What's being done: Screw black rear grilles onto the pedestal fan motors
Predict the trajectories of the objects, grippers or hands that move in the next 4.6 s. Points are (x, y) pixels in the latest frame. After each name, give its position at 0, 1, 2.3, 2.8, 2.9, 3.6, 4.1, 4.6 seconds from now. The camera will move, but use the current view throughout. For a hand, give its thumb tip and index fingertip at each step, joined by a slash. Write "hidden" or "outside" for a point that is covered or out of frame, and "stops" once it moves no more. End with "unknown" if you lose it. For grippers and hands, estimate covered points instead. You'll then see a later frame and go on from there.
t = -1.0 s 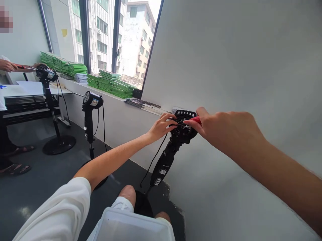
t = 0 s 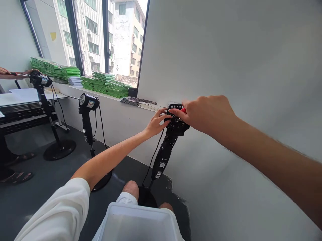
left hand: (168, 120)/(172, 118) (169, 121)/(172, 119) (174, 108)/(175, 104) stops
right hand: (176, 110)/(190, 112) (180, 112)/(186, 109) (182, 114)/(185, 107) (180, 112)/(189, 111) (180, 116)/(183, 110) (183, 111)/(189, 108) (183, 115)/(187, 112) (179, 111)/(187, 112)

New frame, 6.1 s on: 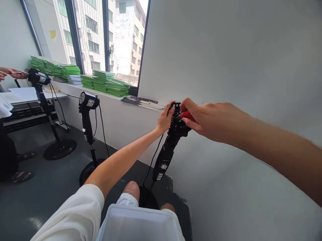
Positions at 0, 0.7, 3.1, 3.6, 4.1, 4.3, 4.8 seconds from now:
red-handled screwdriver: (185, 114) (183, 114) hidden (195, 125) (191, 124) (191, 123) (188, 123)

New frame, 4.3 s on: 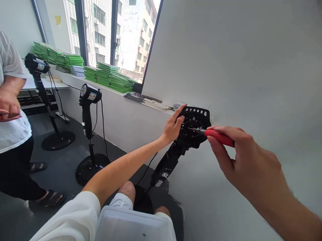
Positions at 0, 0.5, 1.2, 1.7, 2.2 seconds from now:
red-handled screwdriver: (210, 133) (207, 132) (201, 131) (205, 131) (208, 132)
right hand: (212, 136)/(212, 130) (207, 136)/(207, 131) (204, 132)/(215, 142) (229, 135)/(205, 138) (215, 137)/(207, 141)

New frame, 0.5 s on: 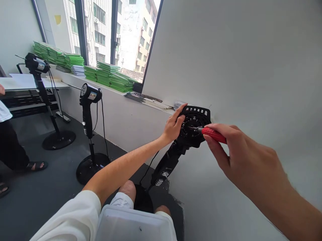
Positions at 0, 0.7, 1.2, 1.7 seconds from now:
right hand: (208, 135)/(208, 131) (206, 131)/(216, 141) (231, 134)/(206, 138) (217, 137)/(208, 141)

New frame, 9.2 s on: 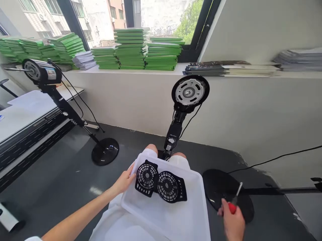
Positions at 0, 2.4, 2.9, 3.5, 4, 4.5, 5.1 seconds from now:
red-handled screwdriver: hidden hidden (234, 93) (221, 96) (233, 92) (229, 96) (227, 94)
white plastic tray: (165, 204) (165, 161) stops
black round rear grille: (147, 177) (197, 98) (203, 92) (198, 92) (202, 93) stops
left hand: (134, 173)/(138, 161) (180, 92)/(178, 89) (184, 88)/(181, 85) (186, 82)/(185, 77) (193, 82)/(191, 73) (197, 79)/(194, 76) (197, 78)/(193, 76)

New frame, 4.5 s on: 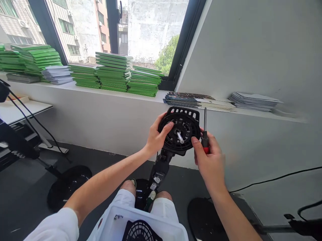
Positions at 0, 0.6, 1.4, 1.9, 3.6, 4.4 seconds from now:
red-handled screwdriver: (205, 139) (203, 137) outside outside outside (215, 148)
left hand: (174, 121)/(171, 113) (174, 119)/(170, 113) (170, 119)/(170, 115) (166, 118)/(169, 114) (170, 121)/(169, 114) (171, 121)/(170, 115)
right hand: (192, 137)/(195, 131) (192, 135)/(194, 129) outside outside outside (189, 138)/(191, 137)

